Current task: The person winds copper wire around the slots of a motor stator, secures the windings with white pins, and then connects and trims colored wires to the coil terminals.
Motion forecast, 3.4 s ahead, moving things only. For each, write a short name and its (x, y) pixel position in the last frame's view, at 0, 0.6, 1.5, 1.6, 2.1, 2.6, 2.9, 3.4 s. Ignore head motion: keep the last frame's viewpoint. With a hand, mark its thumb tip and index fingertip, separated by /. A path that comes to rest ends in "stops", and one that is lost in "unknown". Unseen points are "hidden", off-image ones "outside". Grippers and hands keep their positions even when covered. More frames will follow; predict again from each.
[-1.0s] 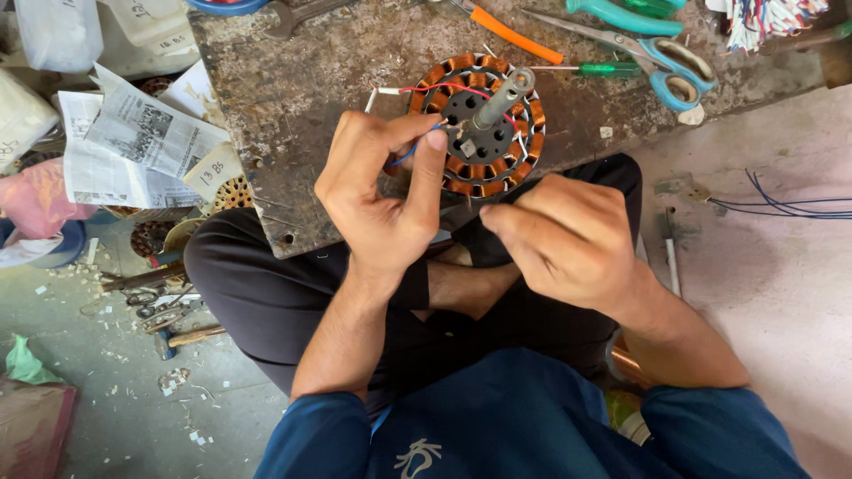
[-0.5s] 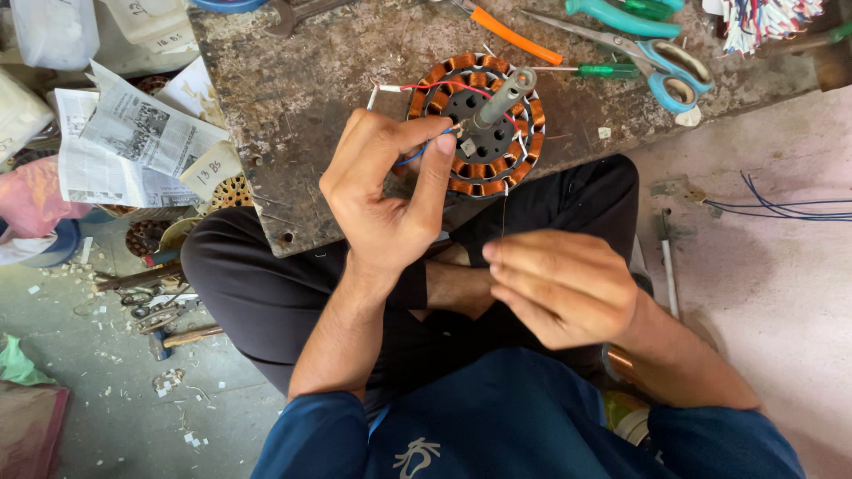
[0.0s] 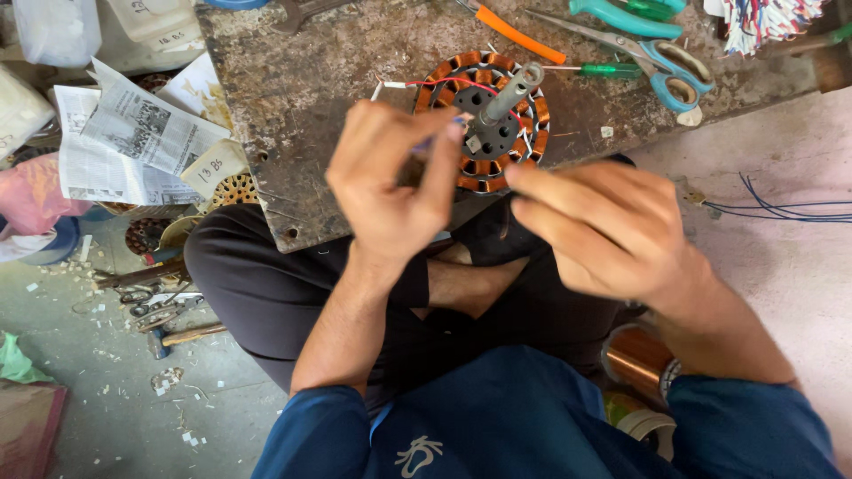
short blue insulated wire: (426, 142) (455, 145) (495, 148) stops
thin copper lead wire: (512, 215) (513, 220) (520, 219) (522, 219) (523, 221) (529, 224) stops
left hand: (457, 125)/(455, 115) (510, 155)/(518, 144) (506, 158)/(512, 146) stops
right hand: (543, 206)/(527, 197) (543, 139)/(546, 129) (535, 135)/(540, 129) (536, 133)/(542, 127) (532, 125)/(543, 124) (534, 125)/(540, 123) (530, 124)/(537, 117) (540, 159)/(539, 153)

